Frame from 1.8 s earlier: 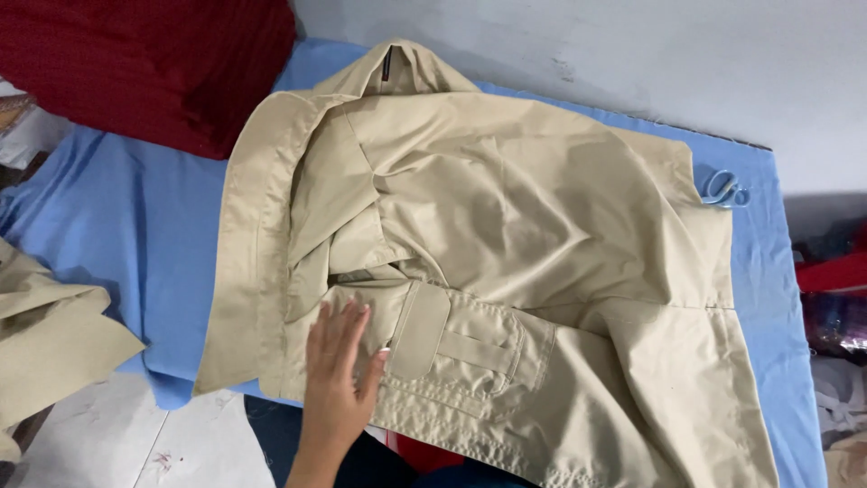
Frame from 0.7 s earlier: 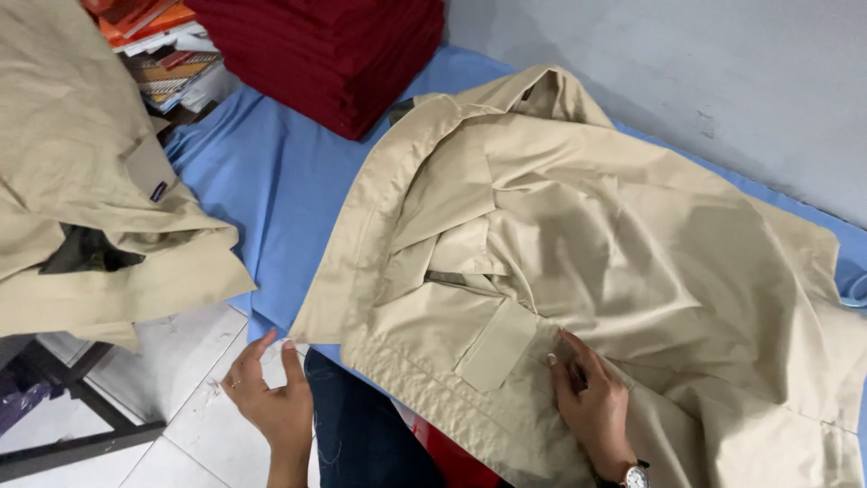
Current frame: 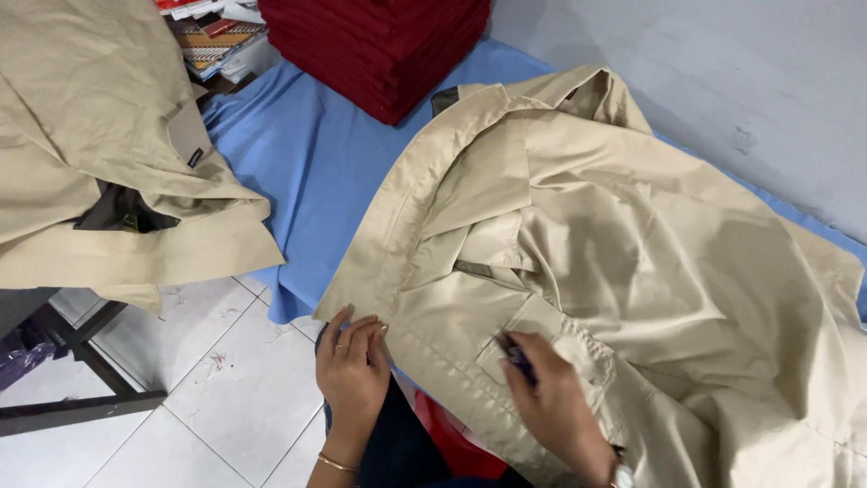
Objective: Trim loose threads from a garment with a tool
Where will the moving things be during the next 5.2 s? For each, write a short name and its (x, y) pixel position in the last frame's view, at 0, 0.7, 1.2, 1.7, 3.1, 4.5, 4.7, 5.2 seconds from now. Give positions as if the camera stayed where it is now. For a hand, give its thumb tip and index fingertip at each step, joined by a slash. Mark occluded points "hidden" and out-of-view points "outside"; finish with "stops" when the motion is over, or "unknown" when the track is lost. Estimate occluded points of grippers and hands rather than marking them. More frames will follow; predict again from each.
dark thread snips with lanyard: (518, 358) (538, 344) (591, 358) (587, 379) (506, 354) (536, 357) (530, 360) (517, 353)
left hand: (373, 328)/(380, 329) (298, 375)/(298, 381) (419, 375)/(410, 359) (497, 345)/(493, 349) (488, 337)/(487, 344) (483, 333)/(490, 340) (492, 334)/(494, 335) (496, 336)/(500, 338)
right hand: (503, 365)/(505, 336) (533, 316)/(517, 316) (592, 335)/(580, 338) (574, 381)/(575, 381) (501, 362)/(518, 351) (524, 363)/(533, 356) (514, 364)/(536, 350) (507, 358)/(529, 352)

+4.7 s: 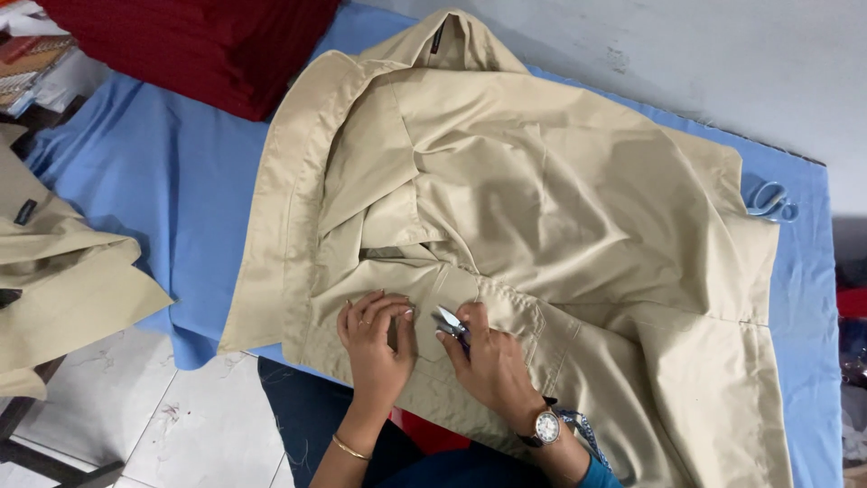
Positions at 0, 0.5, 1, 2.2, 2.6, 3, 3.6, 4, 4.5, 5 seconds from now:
dark thread snips with lanyard: (455, 328) (441, 325) (433, 321) (467, 323) (480, 319) (478, 320) (462, 301) (461, 291) (439, 357) (425, 355)
left hand: (409, 315)/(413, 315) (413, 316)/(418, 316) (412, 314)/(417, 317) (391, 322)/(397, 315) (418, 315)/(424, 320) (416, 324)/(415, 333) (417, 330)/(425, 338) (421, 330)/(429, 347) (395, 330)/(401, 340) (391, 331)/(397, 342)
right hand: (441, 337)/(459, 317) (432, 333)/(453, 321) (431, 329)/(451, 326) (454, 329)/(466, 335) (469, 324)/(476, 336) (466, 325)/(474, 328) (453, 302)/(473, 296) (455, 296)/(466, 291) (432, 362)/(445, 351) (420, 361)/(438, 359)

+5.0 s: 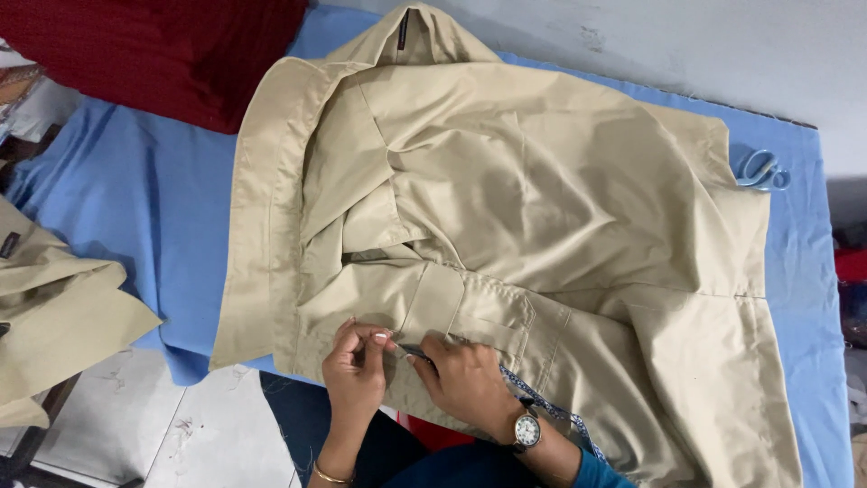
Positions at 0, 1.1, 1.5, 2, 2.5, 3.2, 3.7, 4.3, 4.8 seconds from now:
dark thread snips with lanyard: (417, 352) (493, 333) (473, 325) (420, 348) (421, 344) (486, 328) (485, 321) (416, 384) (421, 363)
left hand: (381, 331)/(389, 342) (408, 333)/(399, 332) (390, 336)/(395, 341) (392, 335)/(396, 340) (383, 340)/(386, 347) (337, 409)/(332, 402) (392, 373)/(399, 374) (367, 383)/(375, 373) (367, 383)/(373, 371)
right hand: (413, 359)/(431, 355) (487, 323)/(487, 342) (467, 335)/(474, 350) (415, 355)/(431, 343) (416, 349)/(431, 345) (478, 318)/(477, 335) (482, 318)/(482, 337) (417, 373)/(403, 365) (437, 367)/(421, 358)

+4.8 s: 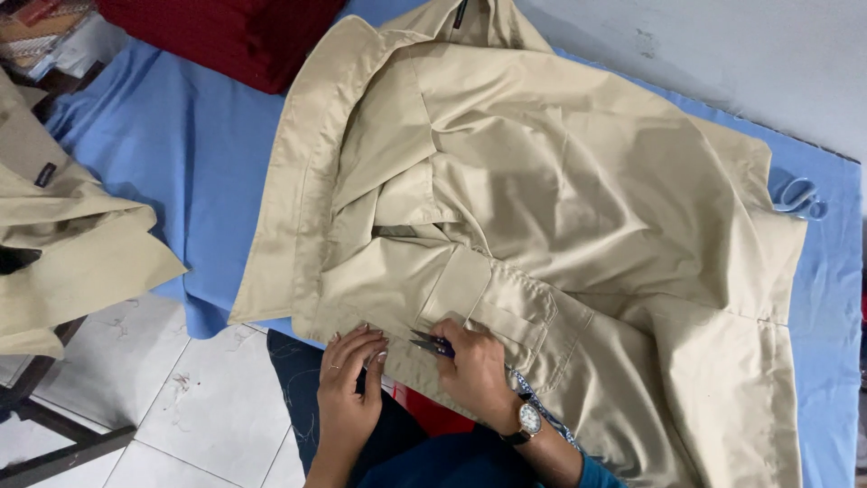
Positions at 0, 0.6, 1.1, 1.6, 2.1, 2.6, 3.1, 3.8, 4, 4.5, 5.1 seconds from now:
dark thread snips with lanyard: (433, 344) (472, 324) (454, 454) (569, 337) (544, 345) (491, 295) (465, 265) (604, 331) (634, 355) (542, 313) (567, 320)
left hand: (380, 357)/(388, 346) (435, 352)/(429, 331) (454, 341)/(436, 308) (463, 321)/(458, 316) (454, 249)/(457, 246) (440, 240)/(442, 245) (435, 241)/(442, 244) (338, 302)/(353, 311) (302, 374)/(299, 402) (379, 352)/(374, 327) (375, 291)/(381, 293)
right hand: (449, 350)/(434, 340) (453, 332)/(458, 347) (430, 463)/(437, 457) (550, 330)/(557, 360) (525, 336)/(538, 362) (482, 296)/(482, 292) (459, 271)/(481, 279) (596, 303)/(600, 340) (631, 332)/(622, 363) (542, 321)/(537, 335) (563, 324)/(564, 342)

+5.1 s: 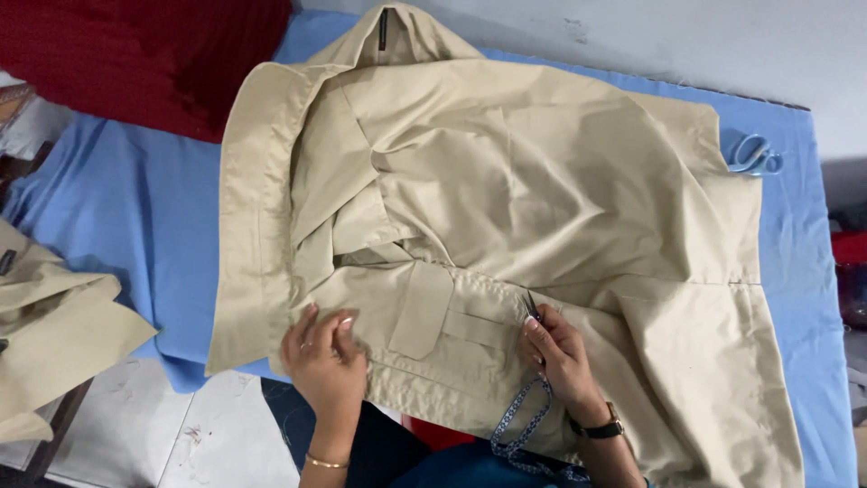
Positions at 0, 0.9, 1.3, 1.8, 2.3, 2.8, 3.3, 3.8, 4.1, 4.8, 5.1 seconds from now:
dark thread snips with lanyard: (534, 316) (498, 325) (492, 325) (495, 326) (497, 326) (499, 327) (507, 327) (509, 327) (508, 334) (456, 373) (548, 337)
left hand: (342, 320)/(348, 320) (405, 324)/(410, 312) (371, 313)/(361, 311) (461, 363)/(437, 303) (433, 332)/(441, 341) (388, 452)/(370, 471) (436, 406)/(423, 362) (445, 369)/(445, 371) (432, 370)/(436, 373) (434, 380)/(434, 380) (408, 449)/(398, 463)
right hand: (531, 321)/(535, 339) (487, 334)/(494, 323) (482, 334)/(495, 319) (486, 334)/(497, 320) (488, 335)/(498, 320) (489, 334)/(500, 327) (495, 334)/(510, 345) (497, 334)/(508, 340) (495, 341)/(502, 339) (457, 381)/(473, 379) (546, 349)/(545, 359)

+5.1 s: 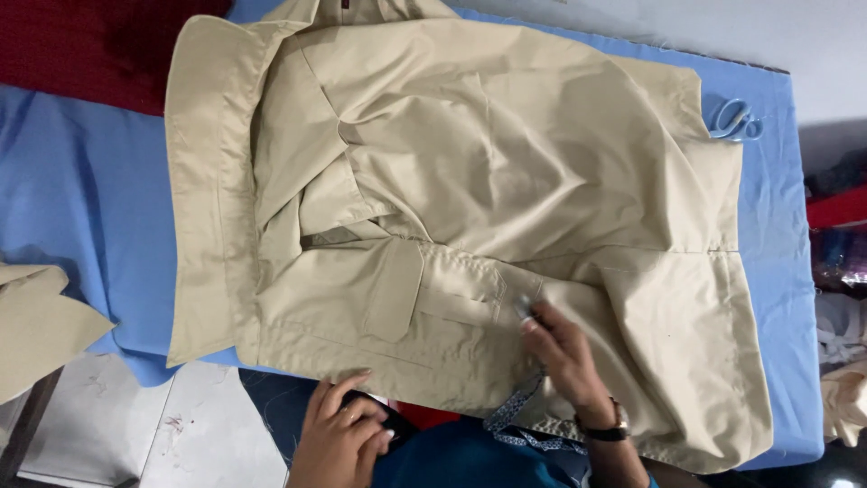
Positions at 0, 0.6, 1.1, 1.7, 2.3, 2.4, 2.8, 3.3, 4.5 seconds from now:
beige collared shirt: (461, 207) (461, 207) (464, 213) (469, 220) (473, 220) (474, 218) (478, 221) (477, 223) (479, 228)
dark thread snips with lanyard: (530, 313) (598, 325) (501, 344) (481, 288) (488, 306) (488, 301) (453, 303) (430, 323) (429, 344)
left hand: (390, 432)/(381, 447) (425, 388)/(430, 363) (394, 331)/(422, 285) (417, 346)/(411, 317) (408, 297)/(391, 283) (405, 294)/(391, 282) (379, 283)/(390, 275) (369, 281)/(379, 277) (405, 281)/(413, 274)
right hand: (528, 325)/(527, 335) (595, 307)/(587, 331) (481, 344)/(482, 315) (466, 295)/(475, 267) (465, 302)/(473, 287) (467, 298)/(473, 285) (432, 302)/(443, 295) (426, 309)/(417, 287) (423, 346)/(397, 327)

